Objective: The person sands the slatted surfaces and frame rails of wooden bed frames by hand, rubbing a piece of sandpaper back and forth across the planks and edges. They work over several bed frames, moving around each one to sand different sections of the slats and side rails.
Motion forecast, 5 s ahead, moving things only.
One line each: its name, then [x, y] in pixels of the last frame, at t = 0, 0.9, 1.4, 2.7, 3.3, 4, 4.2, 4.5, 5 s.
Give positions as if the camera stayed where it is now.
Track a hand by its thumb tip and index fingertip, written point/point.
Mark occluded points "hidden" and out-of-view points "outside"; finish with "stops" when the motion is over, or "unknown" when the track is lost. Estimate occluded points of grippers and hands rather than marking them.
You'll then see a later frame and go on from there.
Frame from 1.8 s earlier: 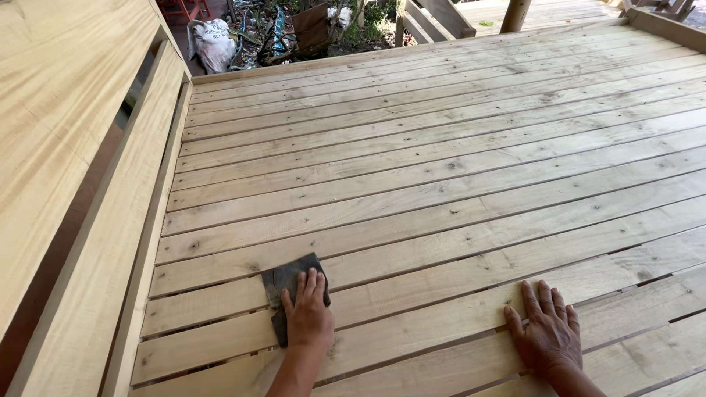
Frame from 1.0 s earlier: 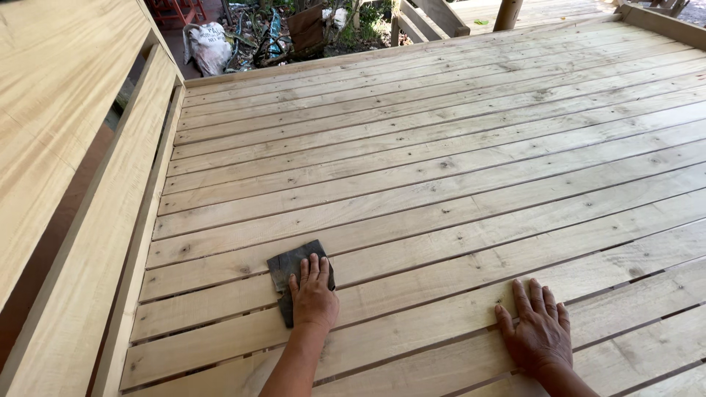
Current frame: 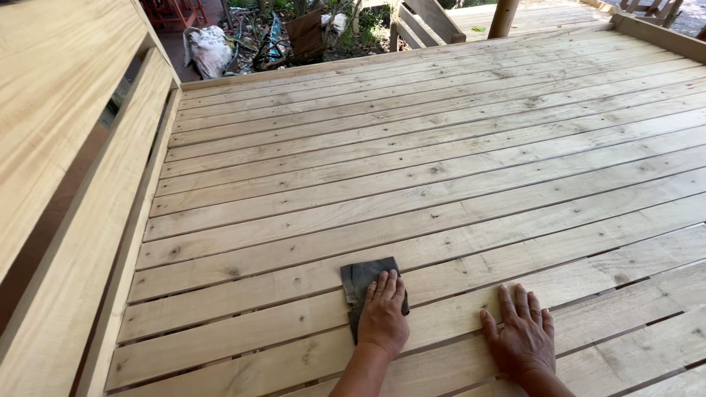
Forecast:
dark gray sandpaper sheet: [370, 288] [234, 348] [290, 390] outside outside outside outside outside outside
left hand: [390, 300]/[394, 270] [264, 357]/[270, 319] outside/[326, 361] outside outside/[364, 380] outside outside outside outside
right hand: [483, 311]/[506, 284] [481, 299]/[505, 271] [487, 289]/[506, 260] [515, 333]/[506, 310] [513, 345]/[513, 313] [458, 380]/[473, 329] [451, 388]/[470, 338] [452, 389]/[470, 338] outside/[465, 348]

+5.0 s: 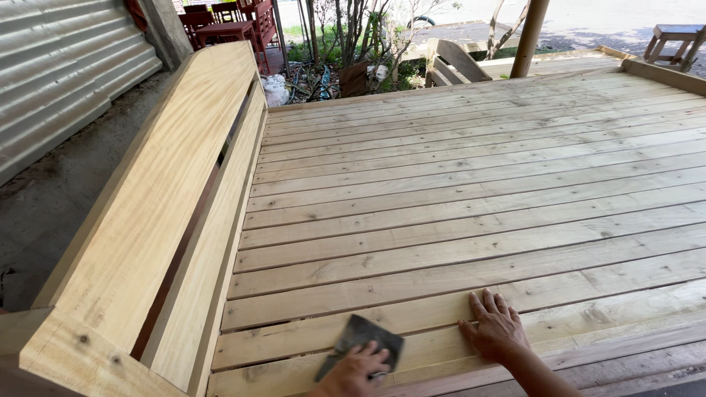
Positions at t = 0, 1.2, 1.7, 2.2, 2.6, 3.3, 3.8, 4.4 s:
dark gray sandpaper sheet: [365, 345] [270, 345] [415, 334] [278, 363] [389, 348] [355, 354] [338, 354] [302, 371]
left hand: [400, 382]/[400, 366] [302, 354]/[306, 329] [448, 376]/[450, 362] outside/[314, 386] [418, 371]/[418, 353] [365, 388]/[377, 359] [379, 375]/[369, 339] [348, 384]/[334, 346]
right hand: [455, 318]/[471, 286] [458, 315]/[472, 285] [465, 307]/[472, 289] [462, 311]/[470, 290] [463, 303]/[468, 287] stops

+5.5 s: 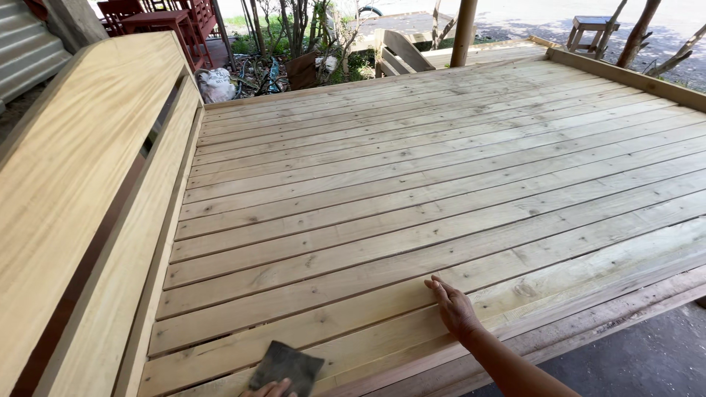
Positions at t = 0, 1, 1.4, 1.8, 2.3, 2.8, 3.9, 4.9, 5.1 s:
dark gray sandpaper sheet: [285, 373] [531, 296] [579, 279] [657, 249] outside outside outside [676, 127] [695, 137]
left hand: [317, 381]/[328, 358] [553, 328]/[559, 301] [600, 304]/[607, 287] [691, 275]/[689, 258] outside outside outside [685, 120]/[671, 129] [705, 135]/[693, 145]
right hand: [429, 275]/[421, 274] [604, 251]/[586, 250] [644, 267]/[624, 265] outside/[688, 238] outside outside outside outside outside

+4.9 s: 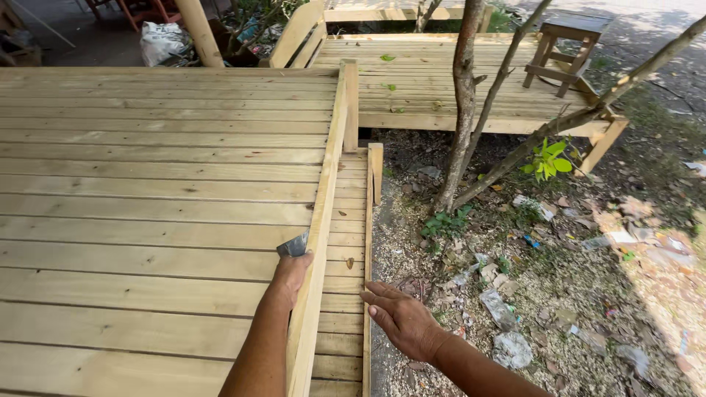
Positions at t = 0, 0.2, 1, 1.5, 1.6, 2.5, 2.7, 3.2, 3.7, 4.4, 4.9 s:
dark gray sandpaper sheet: [293, 247] [282, 277] [286, 234] [238, 259] [229, 256] [241, 367] outside outside outside outside outside
left hand: [308, 239]/[310, 244] [295, 279]/[300, 286] [285, 225]/[278, 233] [220, 255]/[211, 255] [211, 272]/[197, 274] outside outside outside outside outside outside
right hand: [371, 306]/[364, 292] [359, 297]/[347, 288] [305, 212]/[288, 186] [235, 240]/[224, 256] [236, 243]/[218, 254] [252, 363]/[248, 346] outside outside outside outside outside

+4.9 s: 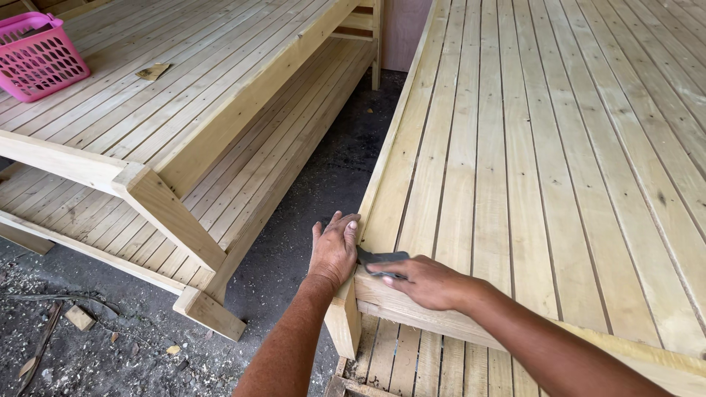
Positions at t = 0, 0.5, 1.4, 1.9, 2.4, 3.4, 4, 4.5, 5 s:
dark gray sandpaper sheet: [381, 262] [382, 263] [377, 259] [499, 291] [436, 275] [418, 272] [465, 285] [457, 285] [509, 297]
left hand: [354, 220]/[358, 216] [353, 220]/[357, 219] [354, 219]/[356, 218] [361, 223]/[359, 218] [355, 217]/[357, 215] [344, 211]/[354, 213] [355, 219]/[357, 218] [387, 211]/[388, 209] [437, 210]/[433, 210]
right hand: [385, 282]/[373, 272] [388, 268]/[389, 276] [364, 259]/[374, 267] [500, 296]/[494, 298] [455, 319]/[409, 286] [426, 312]/[382, 282] [470, 330]/[429, 293] [453, 331]/[419, 291] [479, 335]/[469, 290]

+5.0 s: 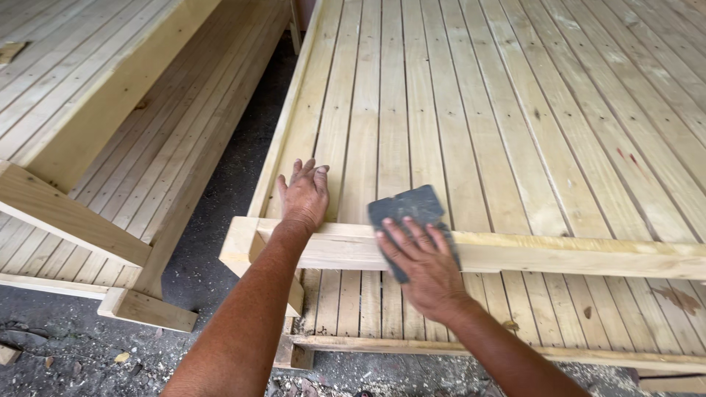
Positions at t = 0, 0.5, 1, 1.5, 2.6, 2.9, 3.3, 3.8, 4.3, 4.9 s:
dark gray sandpaper sheet: [410, 226] [459, 224] [531, 236] [465, 236] [402, 225] [473, 226] [415, 224] [295, 220] [295, 218] [439, 222]
left hand: [328, 155]/[331, 157] [410, 158]/[407, 157] [415, 151]/[413, 154] [352, 152]/[356, 157] [340, 153]/[346, 159] [337, 149]/[344, 153] [353, 147]/[357, 153] [316, 127]/[332, 133] [322, 132]/[334, 141] [448, 153]/[444, 162]
right hand: [390, 266]/[375, 228] [421, 242]/[413, 211] [493, 228]/[487, 215] [428, 230]/[428, 220] [366, 228]/[372, 201] [433, 220]/[438, 200] [383, 224]/[385, 204] [268, 222]/[275, 222] [258, 220]/[271, 227] [424, 220]/[426, 229]

